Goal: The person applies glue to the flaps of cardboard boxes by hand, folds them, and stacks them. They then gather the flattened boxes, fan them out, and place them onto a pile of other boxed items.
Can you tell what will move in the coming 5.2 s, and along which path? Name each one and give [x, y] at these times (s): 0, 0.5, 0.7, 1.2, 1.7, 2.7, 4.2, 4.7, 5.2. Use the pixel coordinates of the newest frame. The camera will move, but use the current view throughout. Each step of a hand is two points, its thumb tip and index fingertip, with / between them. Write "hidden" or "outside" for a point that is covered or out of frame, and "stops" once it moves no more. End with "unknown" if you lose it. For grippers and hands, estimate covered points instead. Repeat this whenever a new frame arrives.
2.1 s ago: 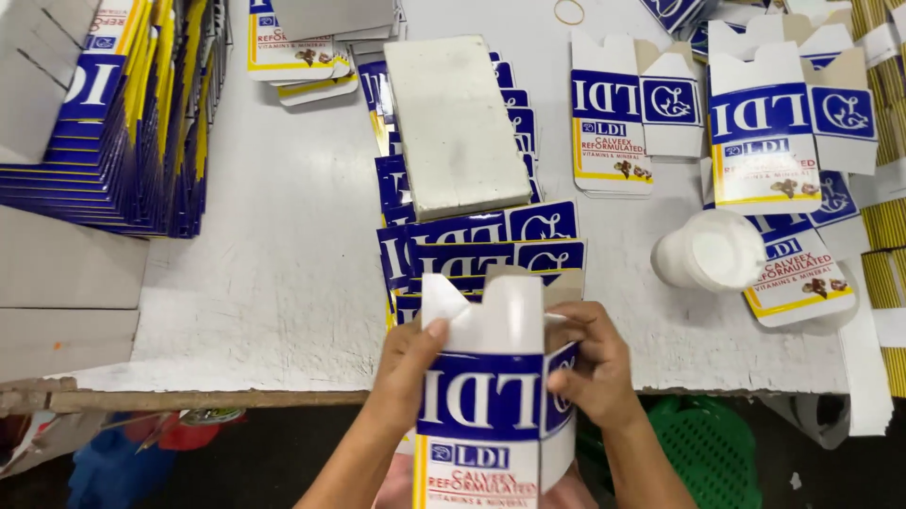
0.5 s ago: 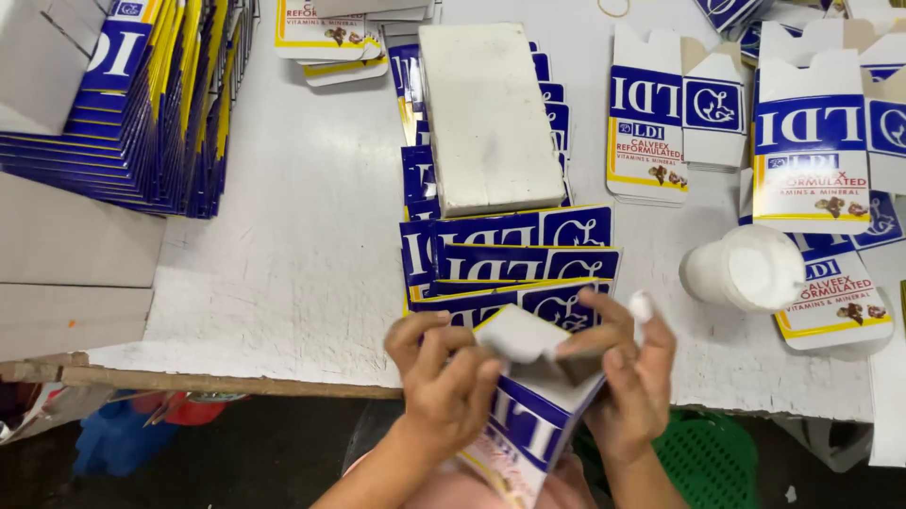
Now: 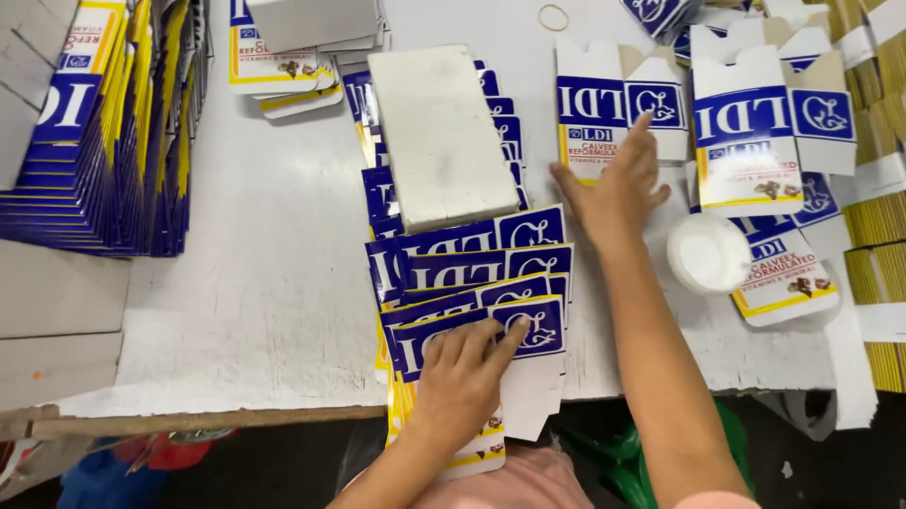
blue and white LDI carton: [474, 368] [432, 416] hidden hidden hidden hidden hidden hidden hidden
blue and white LDI carton: [612, 116] [481, 331] [490, 378] [483, 393] [489, 351] [496, 375] [440, 445] hidden hidden
blue and white LDI carton: hidden [611, 123] [611, 123] [611, 123] [611, 123] [611, 123] [484, 336] [487, 416] [485, 351]
left hand: [491, 360]/[524, 323] [443, 337]/[469, 336] [434, 355]/[461, 337] [414, 337]/[447, 312] [469, 354]/[433, 308] [474, 367]/[434, 341] [464, 352]/[471, 323] [437, 351]/[461, 334] [475, 360]/[428, 309]
right hand: [565, 162]/[651, 110] [549, 431]/[567, 323] [570, 368]/[601, 274] [563, 401]/[567, 280] [549, 328]/[596, 255] [582, 335]/[624, 270] [572, 410]/[603, 312] [548, 391]/[541, 317] [572, 324]/[604, 259]

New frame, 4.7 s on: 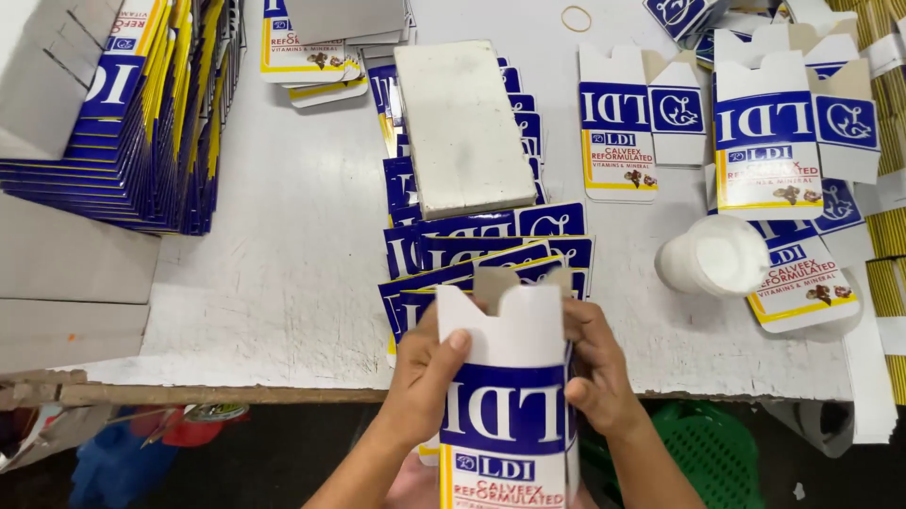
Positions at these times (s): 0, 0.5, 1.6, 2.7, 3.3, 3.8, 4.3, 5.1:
blue and white LDI carton: [503, 403] [504, 340] [491, 339] [488, 354] [486, 357] hidden hidden hidden
blue and white LDI carton: [637, 120] [637, 120] [637, 120] [637, 120] [662, 123] [499, 368] [513, 351] [494, 344]
left hand: [459, 334]/[481, 321] [494, 348]/[451, 295] [491, 340]/[440, 296] [515, 357]/[506, 308] [522, 354]/[519, 304] [448, 343]/[469, 320] [466, 338]/[439, 295] [480, 358]/[434, 306]
right hand: [564, 383]/[561, 310] [593, 318]/[630, 254] [511, 315]/[493, 267] [542, 293]/[607, 240] [624, 161]/[714, 132] [582, 351]/[616, 270] [559, 331]/[617, 252] [690, 298]/[724, 269]

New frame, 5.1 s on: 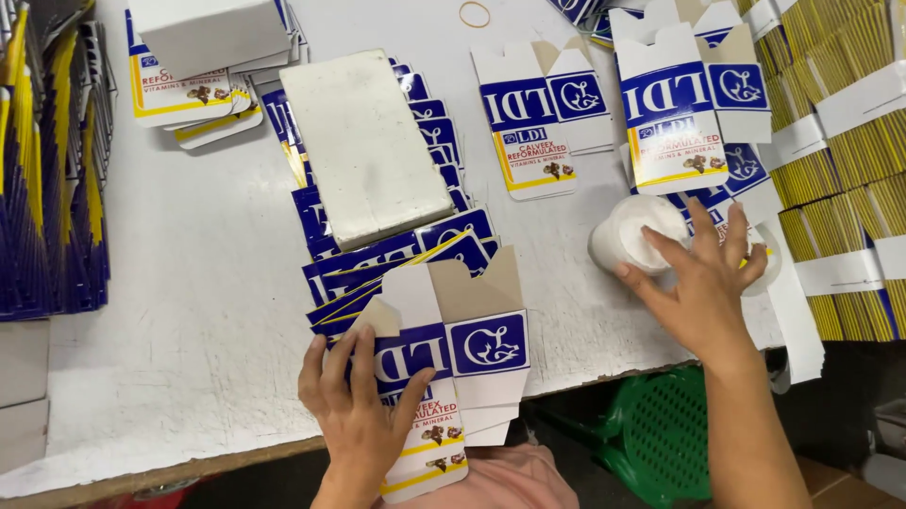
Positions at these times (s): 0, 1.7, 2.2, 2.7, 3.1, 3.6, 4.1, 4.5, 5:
blue and white LDI carton: [432, 368] [419, 385] [419, 377] [417, 379] [421, 383] [390, 443] hidden hidden hidden
blue and white LDI carton: [541, 116] [541, 116] [541, 116] [541, 116] [539, 116] [418, 348] [419, 424] [407, 407] [410, 371]
left hand: [430, 376]/[368, 337] [369, 339]/[342, 342] unknown
right hand: [622, 272]/[649, 237] [482, 300]/[500, 257] [472, 288]/[506, 237] [473, 292]/[516, 236] [501, 171]/[587, 97] [507, 376]/[513, 273] [526, 360]/[542, 256] [487, 354]/[498, 290] [502, 303]/[492, 261]

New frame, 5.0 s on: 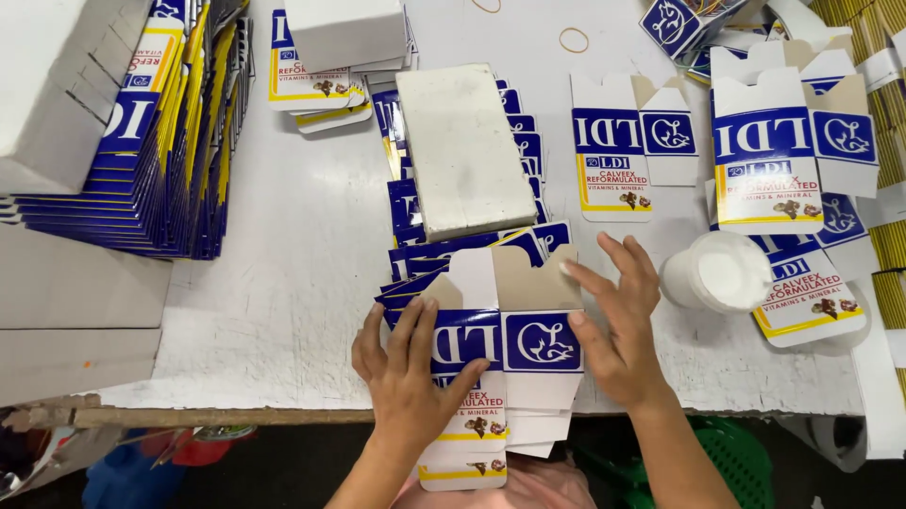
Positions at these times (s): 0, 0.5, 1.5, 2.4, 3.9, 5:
blue and white LDI carton: [488, 356] [478, 356] [475, 386] [487, 385] hidden hidden
blue and white LDI carton: [628, 146] [628, 146] [628, 146] [622, 147] [481, 409] [479, 358]
left hand: [485, 364]/[430, 307] [485, 358]/[428, 311] [433, 313]/[386, 288] [514, 364]/[530, 331] [425, 356]/[446, 343] [482, 356]/[439, 314]
right hand: [574, 313]/[570, 271] [470, 338]/[452, 296] [550, 317]/[577, 271] [560, 201]/[644, 135] [552, 365]/[562, 327] [558, 346]/[533, 299]

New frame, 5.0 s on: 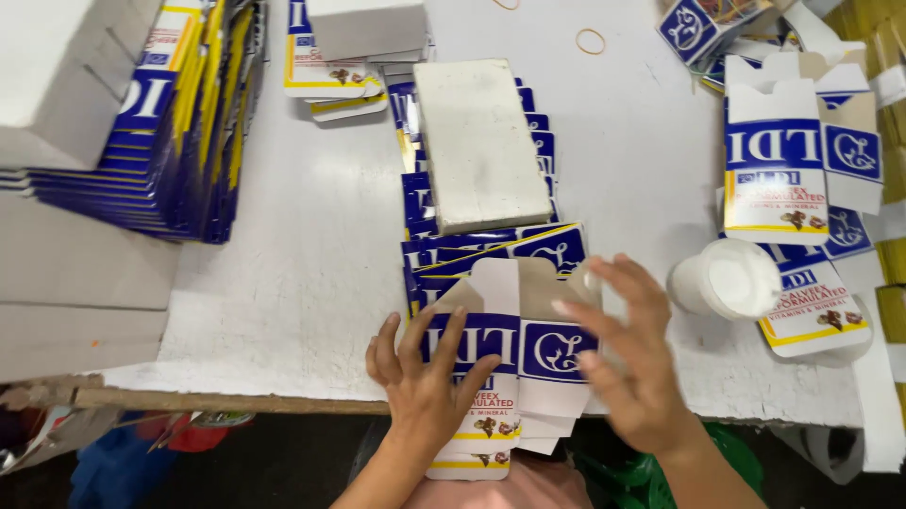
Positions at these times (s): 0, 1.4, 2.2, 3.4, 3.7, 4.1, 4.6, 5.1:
blue and white LDI carton: [503, 361] [516, 421] [546, 404] [529, 359] [512, 356] [503, 366] [497, 360] [508, 352]
white rectangular block: [481, 143] [481, 143] [481, 143] [481, 143] [481, 143] [488, 135] [619, 115] [665, 110]
left hand: [498, 359]/[459, 314] [486, 382]/[477, 352] [496, 415]/[494, 368] [525, 350]/[488, 285] [528, 356]/[495, 289] [540, 355]/[510, 287] [535, 349]/[507, 280] [535, 341]/[507, 270]
right hand: [582, 354]/[561, 306] [624, 344]/[660, 293] [634, 354]/[651, 300] [725, 459]/[769, 454] [718, 497]/[740, 471] [454, 201]/[521, 103] [579, 139]/[676, 63] [524, 360]/[631, 288]

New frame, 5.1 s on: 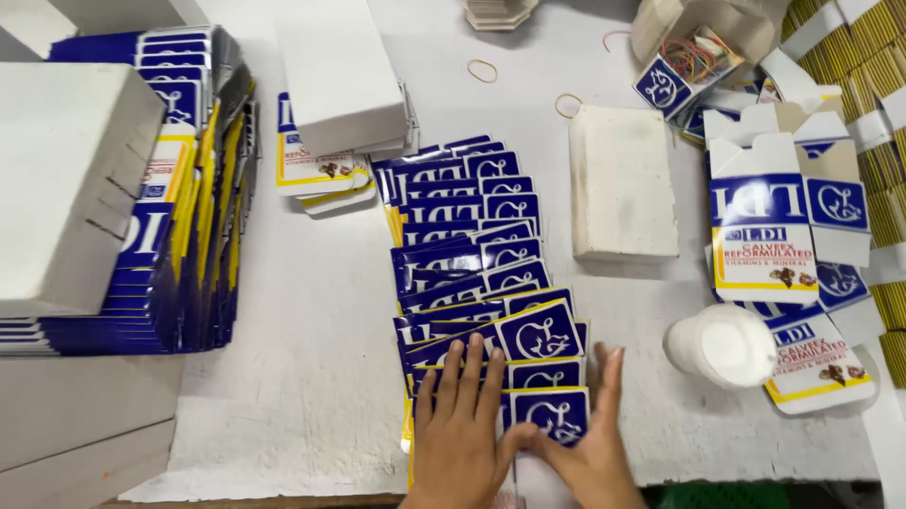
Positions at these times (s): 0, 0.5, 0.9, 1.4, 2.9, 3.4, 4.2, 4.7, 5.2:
blue and white LDI carton: [503, 445] [499, 456] [499, 449] [499, 466] [496, 502] hidden hidden hidden hidden
white rectangular block: [623, 181] [623, 181] [623, 181] [587, 179] [455, 180] stops
bunch of folded LDI cartons: [493, 403] [498, 413] [494, 406] [486, 423] [493, 456] [499, 444] [490, 453] [467, 454] [498, 431]
left hand: [532, 415]/[493, 346] [547, 380]/[495, 293] [512, 435]/[489, 298] [504, 441]/[482, 304] [479, 486]/[474, 372] outside/[416, 371] [463, 480]/[422, 376] [360, 422]/[444, 395] [404, 348]/[473, 292]
right hand: [525, 429]/[619, 342] [520, 427]/[618, 353] [588, 272]/[664, 205] [555, 197]/[638, 120] [554, 488]/[621, 387] [576, 508]/[591, 324] [555, 470]/[547, 400] [518, 501]/[502, 458] [647, 422]/[623, 371]

